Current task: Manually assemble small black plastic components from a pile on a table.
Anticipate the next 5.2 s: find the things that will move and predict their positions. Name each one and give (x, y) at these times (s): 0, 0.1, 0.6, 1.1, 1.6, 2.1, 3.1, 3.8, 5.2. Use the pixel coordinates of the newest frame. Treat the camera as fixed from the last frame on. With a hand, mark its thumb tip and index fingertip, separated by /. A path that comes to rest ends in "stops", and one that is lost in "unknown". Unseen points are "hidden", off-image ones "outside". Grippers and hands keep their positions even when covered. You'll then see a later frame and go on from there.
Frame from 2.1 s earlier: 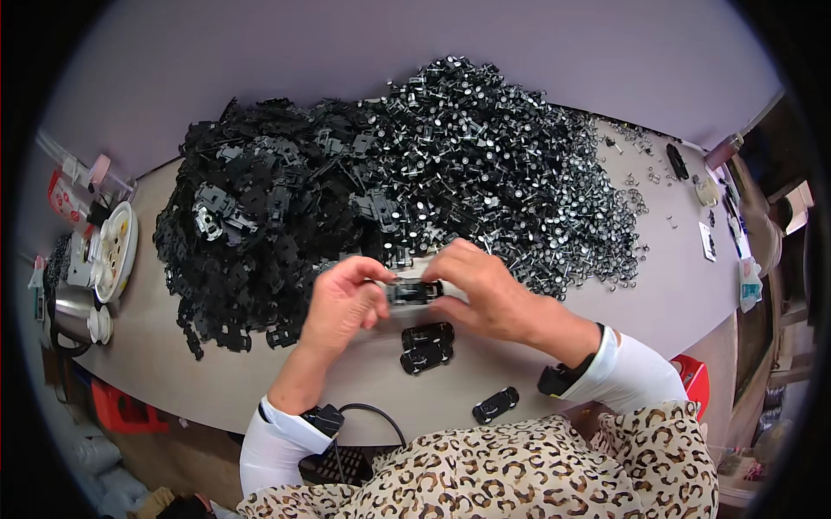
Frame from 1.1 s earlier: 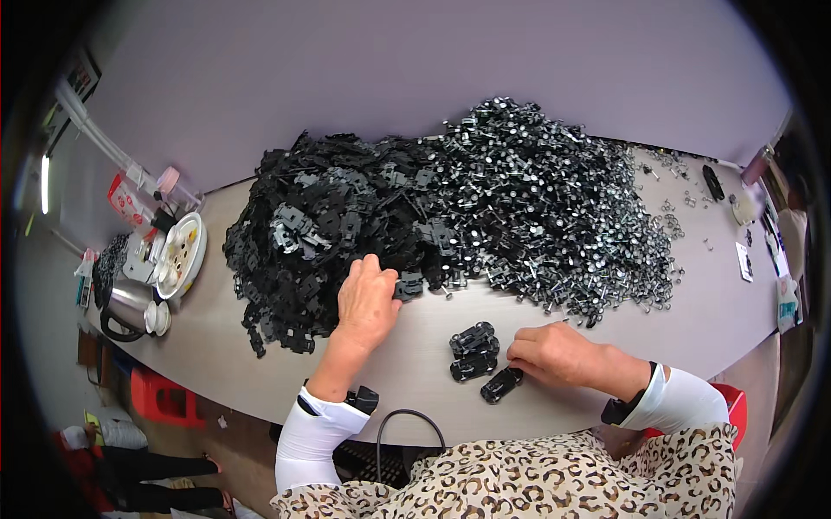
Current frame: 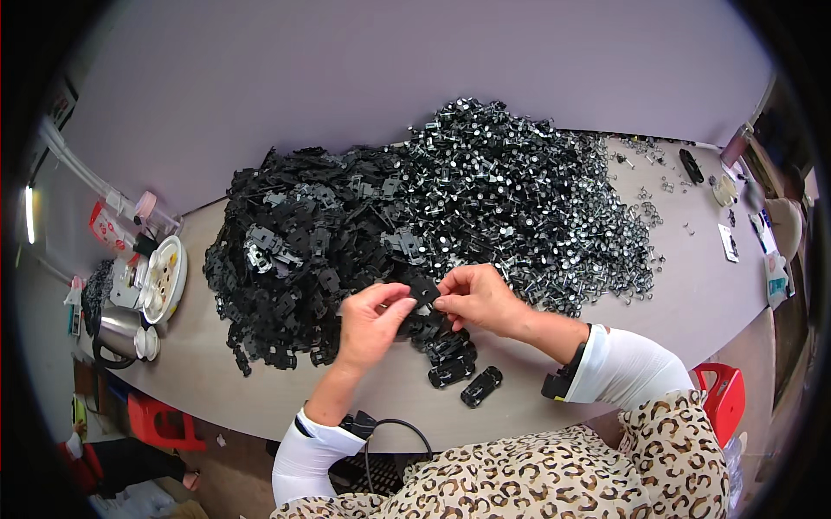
black plastic chassis plate: (423, 292) (422, 290) (425, 298) (405, 297) (411, 305) (408, 305) (405, 298) (420, 311) (416, 309)
left hand: (407, 300)/(406, 290) (423, 300)/(419, 286) (416, 299)/(428, 297) (402, 295)/(410, 285) (411, 307)/(419, 298) (409, 308)/(416, 301) (411, 304)/(409, 278) (432, 328)/(430, 280) (416, 308)/(410, 303)
right hand: (434, 304)/(437, 304) (429, 309)/(434, 301) (446, 287)/(443, 278) (415, 322)/(425, 329) (496, 289)/(497, 287) (489, 293)/(488, 282) (473, 310)/(480, 300) (435, 321)/(443, 309) (461, 319)/(452, 301)

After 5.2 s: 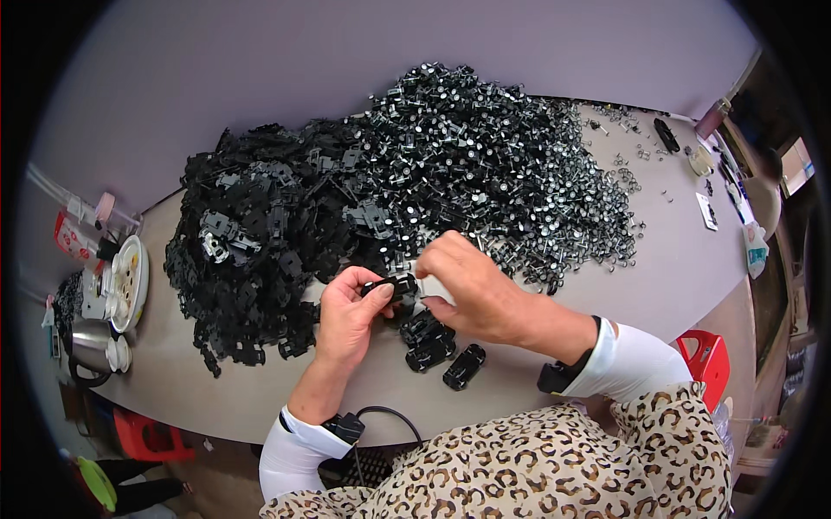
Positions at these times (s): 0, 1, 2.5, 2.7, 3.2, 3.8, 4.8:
black plastic chassis plate: (388, 287) (383, 380) stops
black plastic chassis plate: hidden hidden (391, 288) (395, 290) (379, 270) (323, 263) (342, 270)
left hand: (388, 286)/(382, 281) (383, 297)/(383, 286) (393, 290)/(399, 281) (390, 290)/(400, 280) (380, 278)/(379, 251) (302, 256)/(322, 239) (344, 273)/(342, 240)
right hand: (438, 294)/(428, 274) (430, 293)/(410, 286) (429, 297)/(416, 268) (424, 296)/(410, 270) (402, 280)/(395, 253) (396, 311)/(391, 296) (433, 286)/(424, 278)

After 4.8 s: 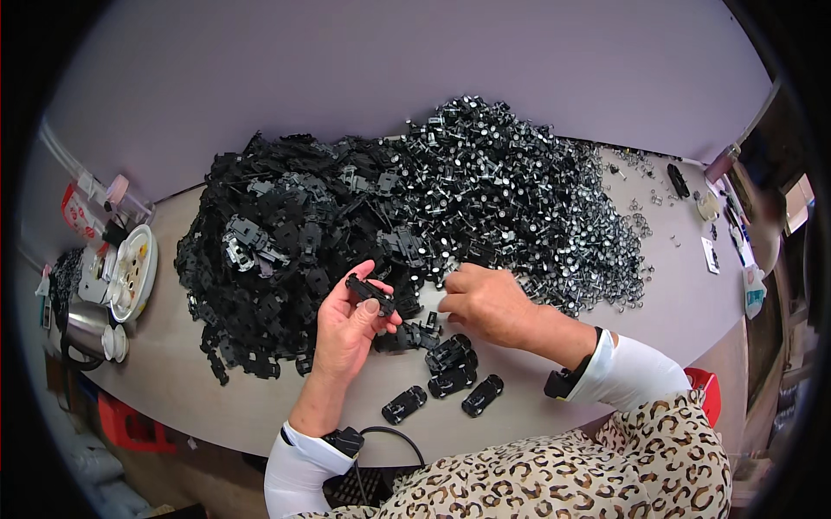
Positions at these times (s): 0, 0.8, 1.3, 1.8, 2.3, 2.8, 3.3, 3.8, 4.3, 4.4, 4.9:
black plastic chassis plate: (371, 295) (370, 299) (381, 302) (387, 304) (390, 297) (395, 301) (390, 307) (356, 347) (372, 391) stops
small metal axle with wheels: hidden (434, 319) (447, 304) (456, 302) (392, 299) hidden hidden hidden hidden hidden hidden
left hand: (375, 298)/(371, 264) (377, 302)/(373, 268) (393, 313)/(380, 266) (399, 318)/(384, 264) (408, 319)/(389, 263) (415, 323)/(395, 263) (398, 315)/(408, 293) (370, 352)/(372, 337) (376, 330)/(376, 311) (395, 329)/(399, 310) (378, 299)/(382, 307)
right hand: (456, 317)/(449, 308) (448, 325)/(449, 316) (460, 310)/(462, 303) (463, 303)/(461, 292) (401, 311)/(409, 299) (406, 313)/(416, 300) (404, 322)/(415, 307) (435, 324)/(435, 320) (419, 314)/(424, 312) (423, 317)/(428, 316) (421, 325)/(425, 312)

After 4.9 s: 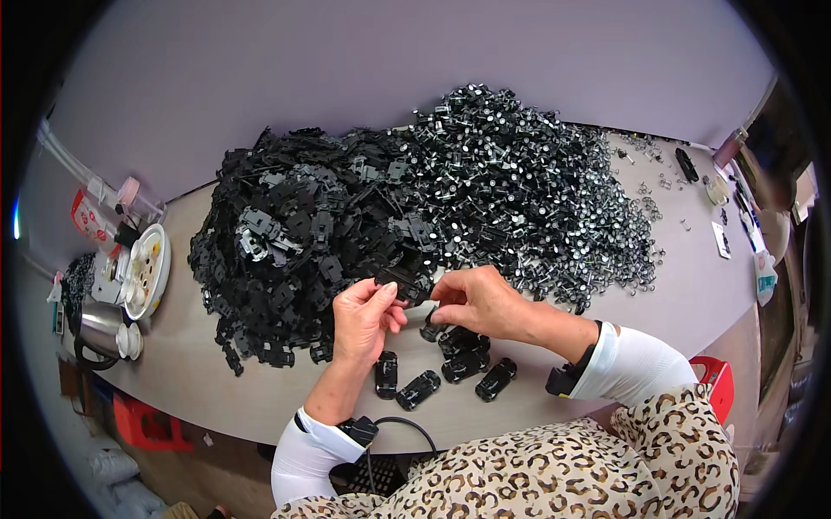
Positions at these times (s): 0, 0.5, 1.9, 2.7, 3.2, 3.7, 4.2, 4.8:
black plastic chassis plate: (401, 284) (410, 302) (415, 301) (387, 286) (399, 292) stops
left hand: (391, 285)/(395, 292) (419, 305)/(423, 295) (414, 297)/(421, 295) (383, 283)/(388, 268) (406, 291)/(394, 257) (415, 299)/(388, 252) (412, 300)/(385, 250) (411, 297)/(396, 255)
right hand: (435, 309)/(438, 297) (447, 294)/(446, 292) (443, 306)/(433, 283) (469, 247)/(460, 227) (490, 275)/(489, 271) (485, 288)/(486, 283) (460, 289)/(459, 284) (472, 314)/(467, 300)

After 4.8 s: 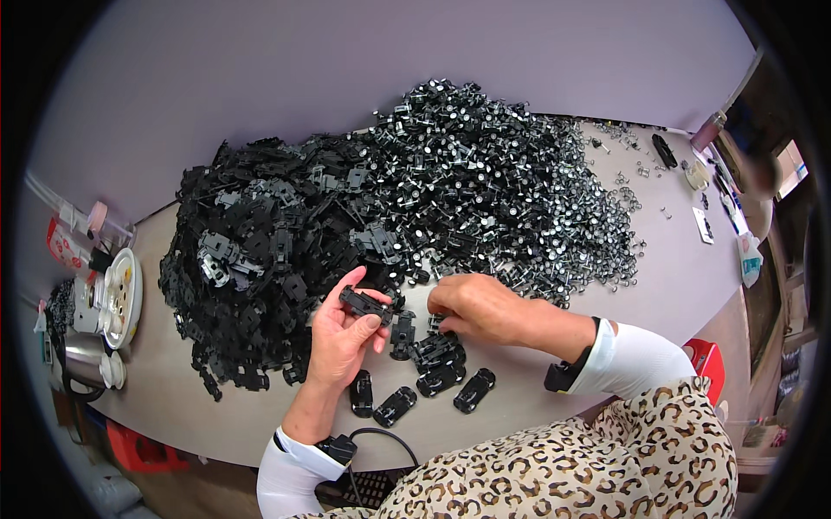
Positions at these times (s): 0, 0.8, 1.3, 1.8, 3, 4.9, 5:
black plastic chassis plate: (366, 305) (379, 302) (379, 308) (381, 313) (393, 396) stops
black plastic chassis plate: (403, 335) hidden hidden hidden (378, 319) (385, 313) (384, 313)
small metal axle with wheels: (435, 323) (424, 291) (383, 310) hidden hidden hidden hidden
left hand: (379, 312)/(363, 267) (391, 321)/(373, 265) (401, 324)/(380, 266) (383, 330)/(367, 258) (371, 318)/(368, 311) (387, 321)/(386, 293) (386, 321)/(384, 293)
right hand: (446, 323)/(440, 309) (432, 304)/(435, 292) (397, 325)/(404, 313) (388, 326)/(389, 317) (483, 285)/(488, 279) (418, 317)/(409, 306) (414, 317)/(407, 306)

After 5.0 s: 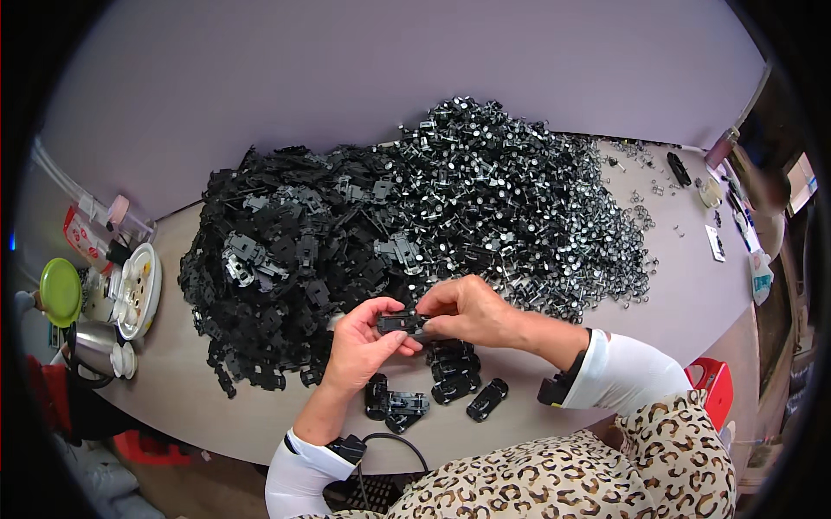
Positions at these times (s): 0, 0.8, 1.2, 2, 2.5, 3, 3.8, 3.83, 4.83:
black plastic chassis plate: (401, 324) (389, 319) (395, 317) (371, 313) (358, 317) (384, 323) (399, 344) (398, 353) (398, 371)
small metal axle with wheels: hidden hidden hidden hidden hidden (427, 307) (415, 337) (415, 347) hidden
left hand: (401, 332)/(400, 305) (406, 333)/(393, 286) (410, 336)/(398, 288) (370, 310)/(369, 311) (364, 308)/(357, 322) (379, 318)/(370, 329) (388, 330)/(387, 334) (388, 328)/(388, 333) (386, 339)/(383, 326)
right hand: (430, 329)/(422, 318) (410, 332)/(413, 320) (406, 332)/(421, 322) (476, 295)/(479, 290) (437, 321)/(438, 318) (451, 325)/(450, 323) (426, 341)/(407, 316) (427, 350)/(405, 323) (430, 322)/(427, 312)

